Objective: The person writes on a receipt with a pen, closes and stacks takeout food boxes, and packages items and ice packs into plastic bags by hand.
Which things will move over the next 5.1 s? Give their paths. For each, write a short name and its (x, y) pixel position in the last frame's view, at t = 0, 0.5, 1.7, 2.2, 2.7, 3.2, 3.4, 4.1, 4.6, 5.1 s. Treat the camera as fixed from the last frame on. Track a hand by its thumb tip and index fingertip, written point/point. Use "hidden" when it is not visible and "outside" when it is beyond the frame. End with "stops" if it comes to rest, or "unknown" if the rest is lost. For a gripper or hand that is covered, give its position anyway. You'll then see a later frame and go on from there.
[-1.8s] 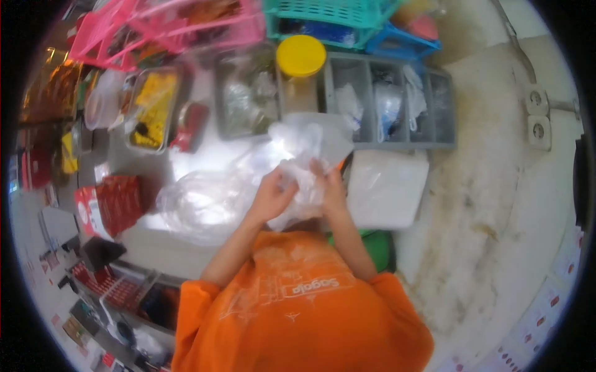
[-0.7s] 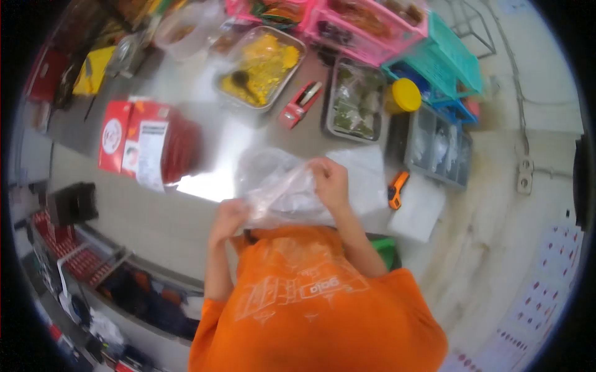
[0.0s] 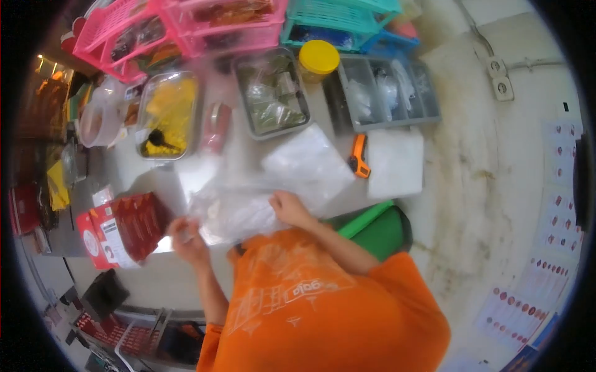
clear plastic bag: (235, 212) (255, 202) (263, 196) (225, 224) (263, 231) (242, 223) (233, 223) (239, 226) (239, 224) (236, 195)
left hand: (193, 221)/(183, 218) (250, 217)/(248, 212) (177, 255)/(182, 256) (190, 228)/(192, 228) (241, 232)/(243, 216) (200, 230)/(194, 228) (189, 233)/(182, 237) (214, 238)/(212, 235) (200, 236)/(188, 219) (227, 207)/(217, 188)
right hand: (272, 200)/(277, 203) (275, 209)/(284, 207) (318, 133)/(313, 130) (266, 215)/(270, 211) (310, 224)/(309, 215) (306, 258)/(303, 251) (289, 236)/(290, 226) (241, 232)/(249, 223) (285, 246)/(293, 233) (241, 209)/(245, 207)

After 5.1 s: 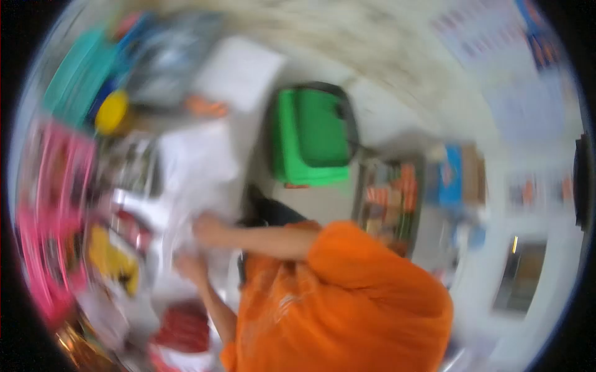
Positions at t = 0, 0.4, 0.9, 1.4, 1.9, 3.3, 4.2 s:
clear plastic bag: (191, 237) (240, 254) hidden hidden hidden hidden hidden
large white plastic bundle: hidden hidden (501, 215) (493, 208) (483, 208) (483, 203) (484, 208)
left hand: (200, 251)/(180, 251) (180, 238)/(162, 231) (429, 203)/(423, 202) (440, 202)/(438, 200) (427, 209)/(427, 208) stops
right hand: (202, 240)/(203, 235) (259, 247)/(252, 232) (456, 201)/(457, 198) (485, 202)/(485, 200) (473, 185)/(472, 182) (473, 188)/(471, 188) (482, 193)/(482, 193)

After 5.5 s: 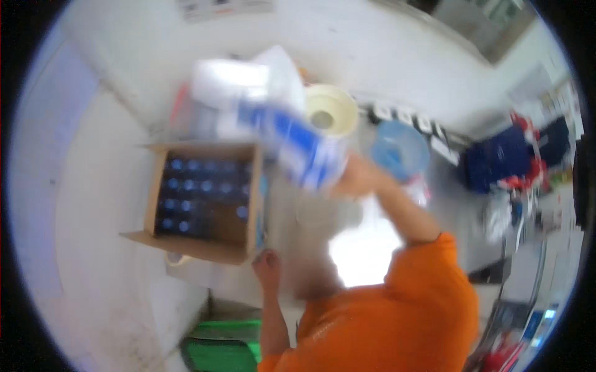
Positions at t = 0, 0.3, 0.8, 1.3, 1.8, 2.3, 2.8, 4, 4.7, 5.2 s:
blue plastic packet: (293, 147) (315, 276) (269, 303) (263, 311) (284, 300) (332, 153) (336, 164) outside outside outside
translucent blue dome lid: (400, 151) (400, 151) (401, 110) (330, 98) (334, 92) (333, 91) (337, 93) (338, 108) (338, 108) hidden
left hand: (279, 260)/(276, 255) (304, 287)/(300, 278) (264, 310)/(261, 306) (264, 322)/(259, 318) (280, 305)/(267, 301) (327, 146)/(299, 127) (339, 167)/(318, 141) outside outside outside
right hand: (304, 189)/(295, 175) (337, 248)/(337, 236) (435, 128)/(429, 125) (362, 119)/(362, 122) (362, 116)/(367, 108) (359, 107)/(369, 80) (358, 91)/(362, 80) (248, 365)/(250, 362) outside outside

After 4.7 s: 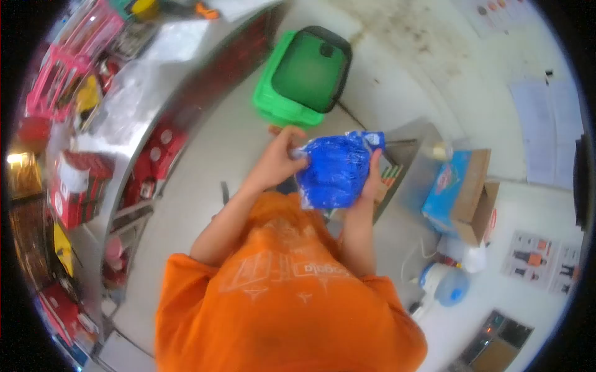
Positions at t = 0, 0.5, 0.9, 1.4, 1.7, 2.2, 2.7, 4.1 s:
blue plastic packet: (335, 170) (216, 140) (173, 70) (141, 39) (128, 58) (138, 30) outside outside
folded white plastic bag: hidden hidden hidden hidden hidden hidden outside (115, 62)
left hand: (307, 161)/(301, 136) (203, 127)/(203, 129) (146, 79)/(148, 82) (108, 50)/(110, 51) (100, 63)/(102, 63) (127, 21)/(134, 20) outside (126, 63)/(127, 64)
right hand: (380, 150)/(355, 139) (208, 114)/(210, 122) (176, 39)/(175, 44) (149, 18)/(160, 14) (129, 37)/(132, 38) (141, 13)/(140, 17) outside (119, 45)/(116, 40)

